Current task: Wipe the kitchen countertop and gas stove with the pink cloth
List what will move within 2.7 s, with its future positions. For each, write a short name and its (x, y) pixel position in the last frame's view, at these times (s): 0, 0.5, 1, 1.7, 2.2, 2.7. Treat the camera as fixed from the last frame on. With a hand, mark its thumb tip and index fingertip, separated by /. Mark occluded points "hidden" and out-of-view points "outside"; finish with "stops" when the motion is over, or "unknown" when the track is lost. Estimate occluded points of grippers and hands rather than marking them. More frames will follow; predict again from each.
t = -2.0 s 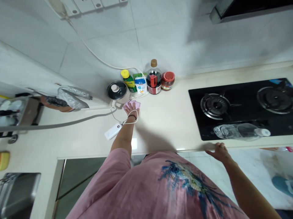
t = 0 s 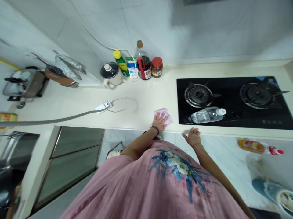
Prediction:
pink cloth: (163, 116) (122, 107) (121, 105) (118, 104) (107, 106) (130, 112)
white power bank: (103, 107) (103, 107) (103, 107) (102, 106) (94, 108) (94, 108)
left hand: (166, 125)/(167, 116) (128, 111)/(124, 105) (127, 109)/(122, 103) (123, 109)/(121, 104) (112, 108)/(107, 105) (137, 118)/(132, 110)

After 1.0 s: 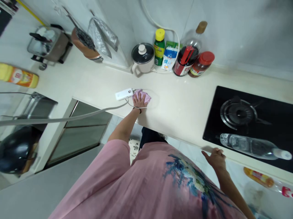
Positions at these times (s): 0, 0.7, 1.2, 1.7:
pink cloth: (141, 97) (140, 95) (127, 93) (150, 108)
white power bank: (124, 94) (123, 93) (114, 92) (114, 92)
left hand: (147, 103)/(143, 95) (143, 102)/(142, 95) (132, 98)/(128, 92) (156, 116)/(153, 106)

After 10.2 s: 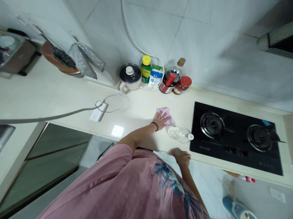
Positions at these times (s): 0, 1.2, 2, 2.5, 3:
pink cloth: (163, 116) (161, 99) (160, 131) (154, 118) (120, 109)
left hand: (165, 126)/(168, 118) (163, 107)/(166, 99) (160, 142)/(166, 135) (154, 127)/(158, 121) (125, 115)/(123, 107)

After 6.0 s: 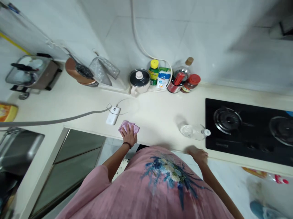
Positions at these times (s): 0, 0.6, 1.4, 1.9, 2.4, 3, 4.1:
pink cloth: (129, 128) (168, 125) (124, 122) (124, 121) (125, 121) (171, 125) (175, 101)
clear plastic bottle: (194, 131) (194, 131) (195, 130) (172, 136) (177, 130) (200, 137) (200, 136)
left hand: (136, 134)/(132, 126) (171, 135)/(173, 126) (131, 124)/(125, 119) (132, 124)/(126, 119) (134, 124)/(128, 119) (173, 134)/(176, 126) (179, 109)/(179, 101)
right hand: (186, 150)/(198, 147) (189, 152)/(199, 150) (188, 133)/(200, 127) (171, 138)/(172, 128) (176, 134)/(181, 125) (193, 142)/(205, 137) (194, 153)/(206, 153)

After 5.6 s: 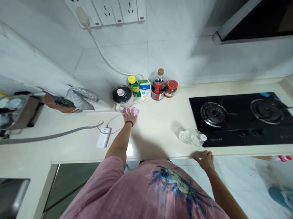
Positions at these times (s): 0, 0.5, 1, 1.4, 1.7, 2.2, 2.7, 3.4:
pink cloth: (130, 112) (150, 111) (170, 105) (168, 127) (140, 133) (140, 134) (151, 139) (135, 140)
left hand: (136, 116)/(131, 110) (156, 116)/(153, 110) (174, 113)/(174, 105) (172, 138)/(173, 129) (146, 142)/(143, 133) (147, 141)/(143, 133) (157, 150)/(156, 140) (142, 147)/(138, 138)

